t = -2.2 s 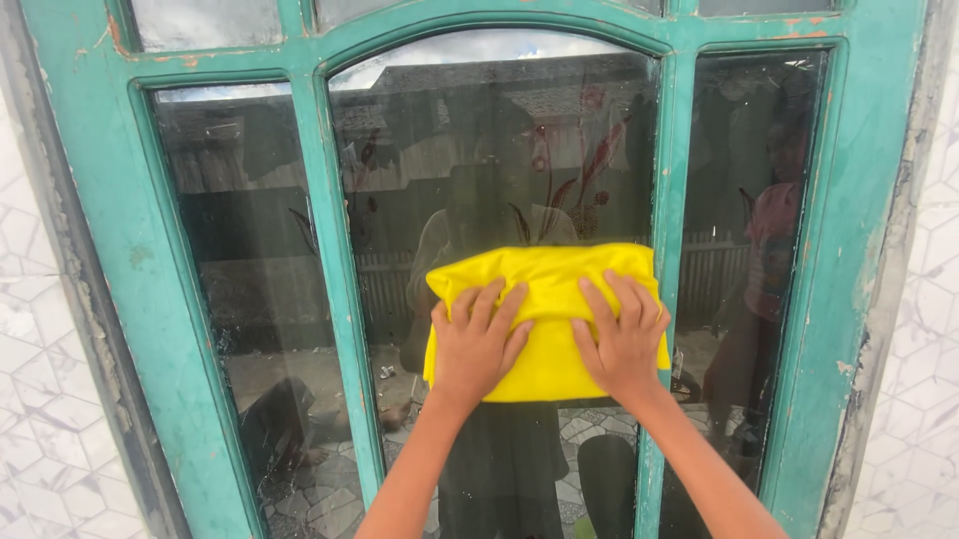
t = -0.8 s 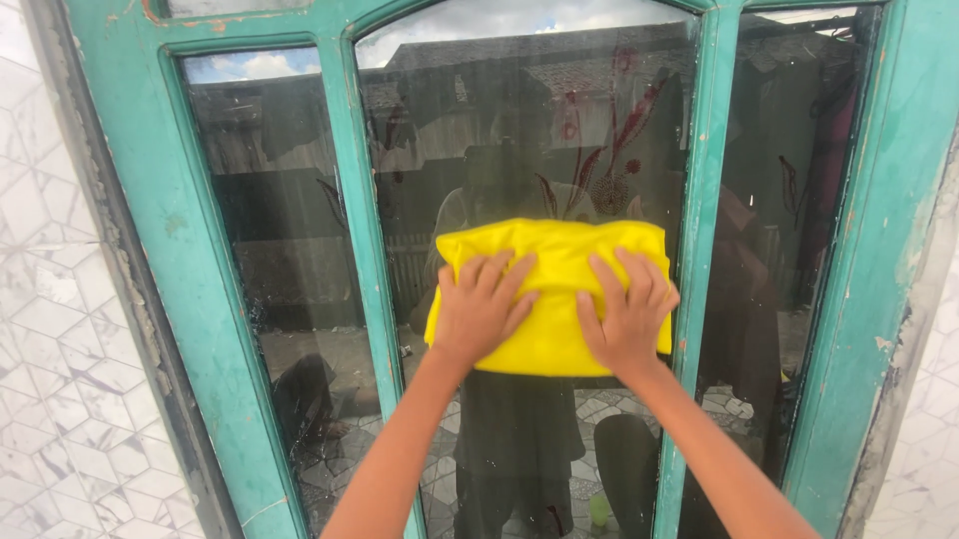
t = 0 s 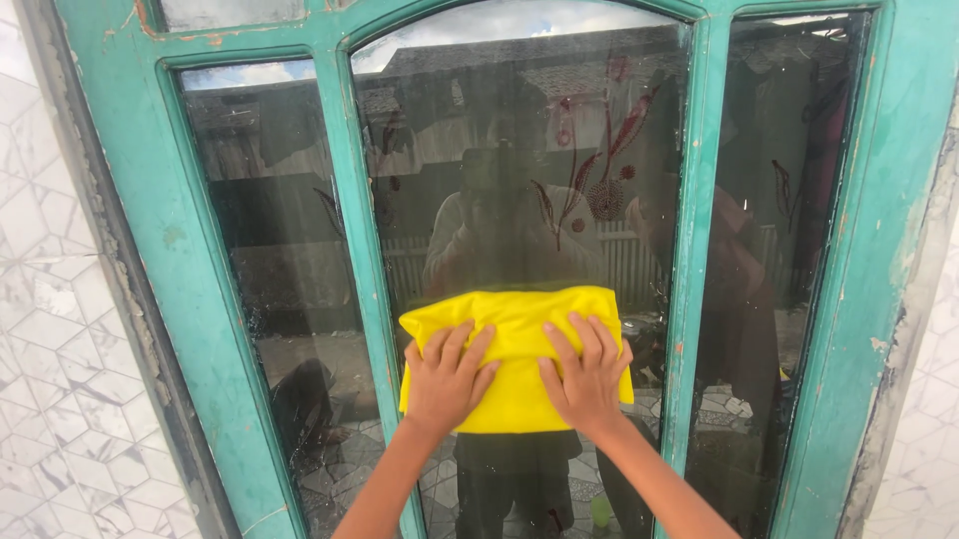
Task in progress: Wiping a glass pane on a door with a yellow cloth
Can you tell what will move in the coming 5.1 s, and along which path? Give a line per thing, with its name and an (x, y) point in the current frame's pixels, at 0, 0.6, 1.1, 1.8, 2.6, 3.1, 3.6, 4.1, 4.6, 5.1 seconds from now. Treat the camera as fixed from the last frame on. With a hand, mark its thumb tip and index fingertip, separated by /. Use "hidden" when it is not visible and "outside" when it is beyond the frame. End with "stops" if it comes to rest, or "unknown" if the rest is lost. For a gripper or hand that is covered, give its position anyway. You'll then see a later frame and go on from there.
yellow cloth: (515, 359) (499, 249) (516, 340) (536, 228) (530, 254) (530, 339) (540, 292) (555, 277) (561, 337) (528, 279)
left hand: (497, 362)/(494, 323) (485, 239)/(474, 200) (506, 347)/(489, 307) (522, 221)/(507, 181) (519, 248)/(504, 210) (517, 343)/(505, 308) (518, 290)/(509, 258) (540, 274)/(527, 239) (548, 331)/(544, 299) (512, 274)/(498, 237)
right hand: (540, 357)/(540, 324) (511, 249)/(531, 202) (527, 346)/(553, 304) (548, 222)/(566, 176) (547, 247)/(561, 208) (545, 341)/(555, 302) (553, 287)/(563, 246) (573, 271)/(585, 232) (581, 333)/(596, 301) (546, 273)/(557, 234)

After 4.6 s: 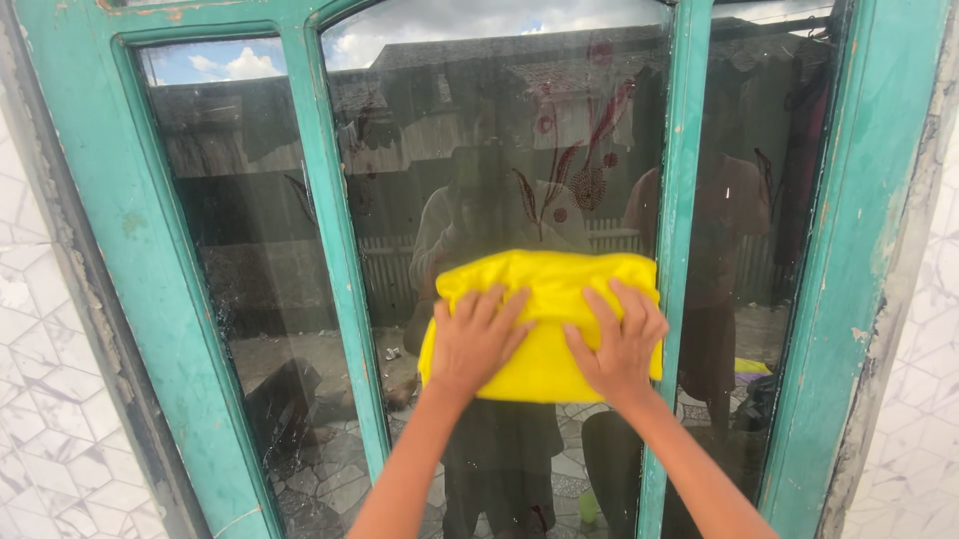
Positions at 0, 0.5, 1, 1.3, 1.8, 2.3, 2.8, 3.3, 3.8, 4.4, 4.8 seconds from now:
yellow cloth: (542, 325) (507, 265) (485, 364) (470, 255) (474, 301) (496, 316) (530, 271) (549, 345) (553, 243) (555, 243) (553, 260)
left hand: (529, 320)/(525, 286) (491, 259)/(476, 221) (468, 361)/(458, 327) (450, 247)/(436, 209) (458, 299)/(442, 263) (476, 314)/(466, 280) (514, 267)/(500, 232) (536, 344)/(528, 309) (541, 231)/(527, 195) (542, 233)/(528, 195) (540, 253)/(526, 215)
right hand: (562, 321)/(578, 287) (526, 258)/(537, 217) (501, 361)/(509, 328) (485, 248)/(500, 207) (491, 297)/(497, 260) (515, 312)/(525, 275) (551, 266)/(560, 230) (571, 341)/(581, 308) (579, 231)/(588, 197) (580, 231)/(589, 195) (578, 251)/(586, 215)

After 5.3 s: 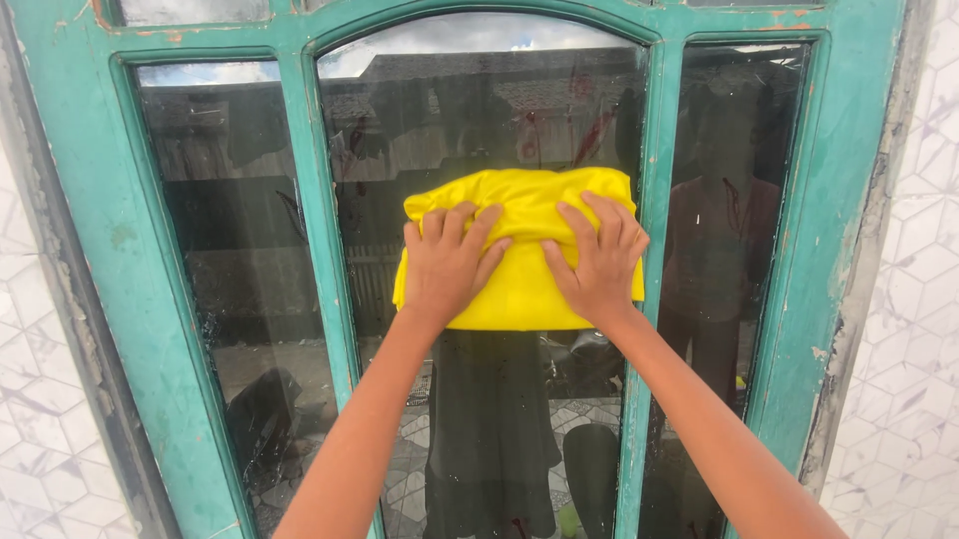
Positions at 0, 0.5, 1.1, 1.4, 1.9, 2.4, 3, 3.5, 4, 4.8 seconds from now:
yellow cloth: (518, 250) (504, 279) (456, 261) (453, 225) (460, 326) (457, 223) (480, 324) (498, 253) (518, 334) (526, 255)
left hand: (506, 239)/(495, 202) (489, 274)/(476, 240) (438, 251)/(422, 219) (436, 214)/(416, 182) (445, 322)/(429, 292) (440, 213)/(419, 180) (464, 320)/(450, 288) (481, 246)/(461, 213) (503, 331)/(491, 299) (516, 247)/(496, 215)
right hand: (543, 237)/(553, 203) (526, 271)/(533, 236) (473, 252)/(484, 215) (474, 212)/(479, 175) (476, 319)/(481, 285) (477, 213)/(483, 175) (499, 317)/(505, 284) (516, 242)/(522, 210) (537, 326)/(542, 296) (553, 243)/(559, 214)

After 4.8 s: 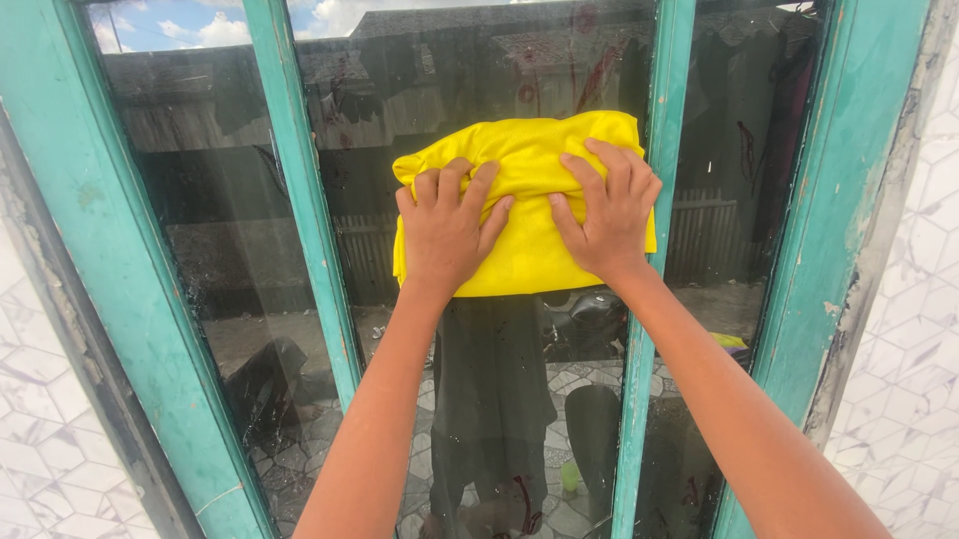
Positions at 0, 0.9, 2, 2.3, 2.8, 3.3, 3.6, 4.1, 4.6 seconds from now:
yellow cloth: (523, 205) (528, 299) (455, 250) (457, 273) (479, 223) (514, 188) (517, 172) (516, 223) (505, 210)
left hand: (512, 196)/(489, 160) (519, 297)/(509, 262) (438, 247)/(417, 210) (440, 271)/(420, 237) (455, 222)/(433, 189) (496, 180)/(477, 145) (498, 164)/(481, 124) (500, 219)/(483, 179) (484, 203)/(466, 163)
right hand: (553, 190)/(559, 157) (556, 293)/(565, 266) (477, 240)/(481, 204) (478, 266)/(481, 230) (500, 214)/(502, 179) (543, 176)/(548, 141) (550, 158)/(562, 118) (546, 215)/(553, 177) (531, 196)/(536, 159)

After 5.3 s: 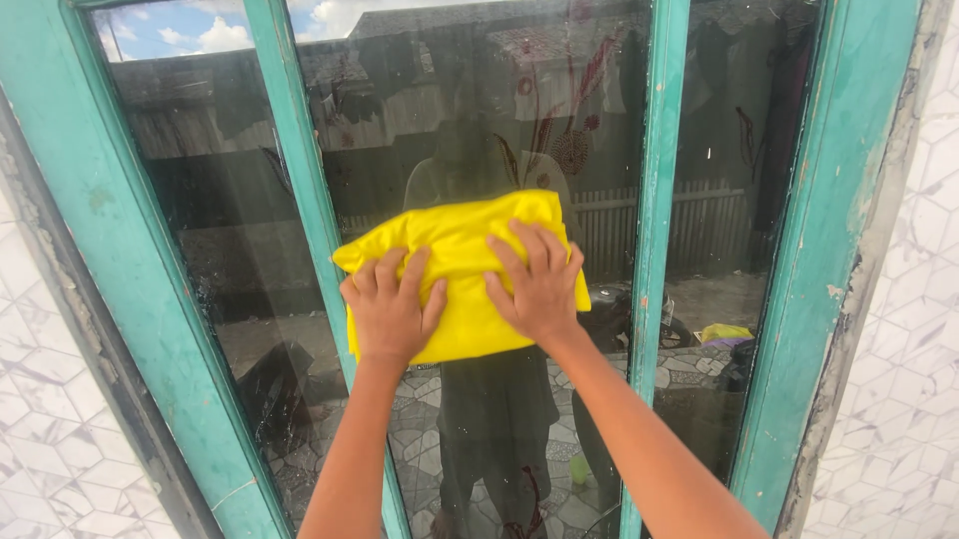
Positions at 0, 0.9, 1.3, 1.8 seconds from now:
yellow cloth: (462, 279) (480, 243) (512, 307) (537, 203)
left hand: (446, 279)/(426, 246) (461, 240)/(440, 205) (498, 305)/(484, 271) (521, 198)/(504, 159)
right hand: (486, 270)/(485, 236) (504, 233)/(505, 198) (538, 300)/(539, 271) (572, 189)/(581, 156)

